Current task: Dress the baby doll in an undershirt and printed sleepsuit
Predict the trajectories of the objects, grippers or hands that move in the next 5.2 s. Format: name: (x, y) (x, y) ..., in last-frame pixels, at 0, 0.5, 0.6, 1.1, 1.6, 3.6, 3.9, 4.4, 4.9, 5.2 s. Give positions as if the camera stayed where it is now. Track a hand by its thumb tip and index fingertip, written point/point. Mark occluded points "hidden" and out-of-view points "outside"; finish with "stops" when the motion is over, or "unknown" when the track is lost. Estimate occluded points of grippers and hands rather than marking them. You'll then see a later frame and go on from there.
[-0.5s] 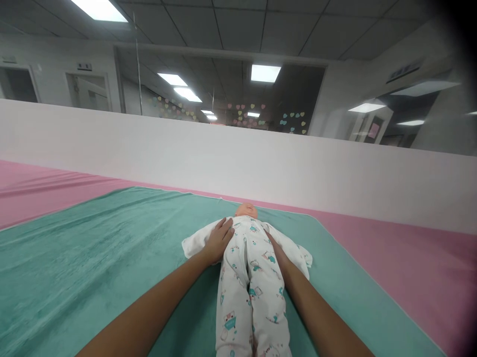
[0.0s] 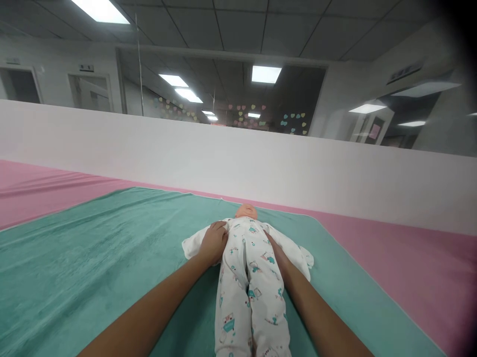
baby doll in printed sleepsuit: (248, 260) (246, 261) (245, 262) (245, 265) (247, 264) (250, 269) (253, 263) (250, 263) (250, 266) (253, 268)
left hand: (227, 233)/(230, 238) (231, 244)/(233, 232) (229, 247)/(231, 237) (225, 269)/(227, 265) unknown

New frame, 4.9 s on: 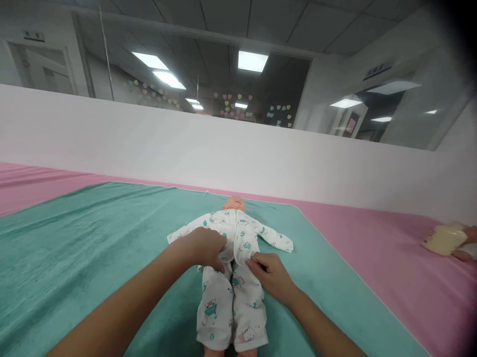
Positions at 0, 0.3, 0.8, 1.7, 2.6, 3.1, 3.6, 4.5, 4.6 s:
baby doll in printed sleepsuit: (233, 256) (236, 258) (236, 256) (234, 269) (226, 285) (234, 273) (239, 278) (236, 276) (236, 276)
left hand: (225, 271)/(216, 258) (220, 259)/(217, 263) (222, 274)/(217, 269) (197, 355)/(199, 352) outside outside outside (231, 325)/(218, 342) (225, 279)/(218, 288)
right hand: (250, 260)/(263, 274) (246, 271)/(248, 262) (247, 272)/(250, 278) outside outside (274, 356)/outside outside (278, 288)/(278, 306) (268, 270)/(268, 281)

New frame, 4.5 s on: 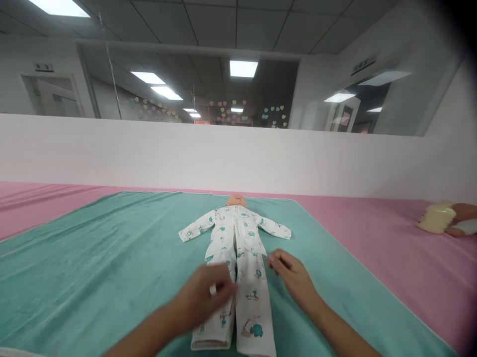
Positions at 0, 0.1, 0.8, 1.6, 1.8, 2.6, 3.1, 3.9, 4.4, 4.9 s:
baby doll in printed sleepsuit: (236, 250) (236, 250) (235, 244) (234, 240) stops
left hand: (234, 282)/(225, 295) (227, 251)/(223, 260) (236, 226)/(232, 226) (238, 221)/(232, 224) (238, 221)/(233, 223) (238, 222)/(231, 225) (238, 223)/(233, 228) (234, 227)/(236, 228) stops
right hand: (270, 257)/(272, 271) (262, 245)/(263, 254) (239, 232)/(241, 242) (238, 231)/(242, 241) (240, 235)/(245, 242) (245, 240)/(250, 242) (240, 230)/(243, 238) (240, 232)/(246, 233) (239, 225)/(240, 235) (240, 228)/(241, 234)

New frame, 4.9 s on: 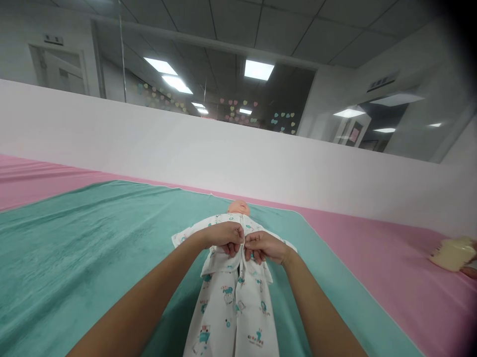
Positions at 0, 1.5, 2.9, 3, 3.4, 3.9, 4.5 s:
left hand: (244, 242)/(243, 242) (244, 243)/(248, 242) (236, 229)/(240, 233) (237, 227)/(239, 231) (240, 225)/(241, 228) stops
right hand: (246, 245)/(246, 251) (245, 244)/(245, 248) (245, 231)/(249, 236) (245, 229)/(248, 234) (244, 227)/(246, 234) (243, 226)/(244, 234) (245, 230)/(244, 229)

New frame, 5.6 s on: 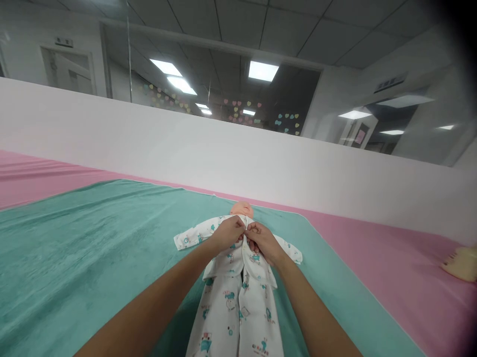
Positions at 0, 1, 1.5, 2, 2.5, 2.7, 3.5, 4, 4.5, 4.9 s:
left hand: (242, 229)/(244, 231) (245, 230)/(245, 232) (241, 232)/(243, 230) (245, 231)/(244, 231) (240, 238)/(244, 231) (242, 237)/(244, 232) (243, 227)/(244, 230) (241, 227)/(245, 228) (241, 230)/(244, 226) (238, 224)/(239, 222)
right hand: (247, 230)/(248, 232) (246, 240)/(246, 235) (246, 241)/(246, 235) (249, 234)/(246, 236) stops

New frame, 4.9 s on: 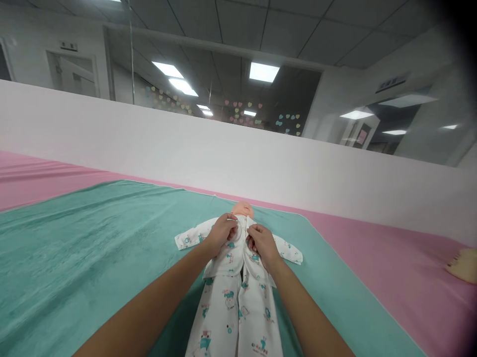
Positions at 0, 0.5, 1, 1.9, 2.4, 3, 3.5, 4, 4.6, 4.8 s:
left hand: (238, 224)/(239, 222) (244, 231)/(243, 234) (244, 230)/(243, 233) (243, 228)/(242, 231) (244, 226)/(242, 233) (241, 231)/(240, 233) (241, 232)/(241, 232) (239, 232)/(242, 227) (239, 228)/(244, 222) (239, 230)/(246, 222)
right hand: (249, 231)/(249, 235) (249, 231)/(249, 234) (248, 227)/(246, 229) (248, 229)/(246, 231) (245, 230)/(246, 231) (247, 233)/(243, 230) (248, 231)/(245, 230) (247, 229)/(246, 232) (247, 232)/(246, 231) (247, 231)/(247, 225)

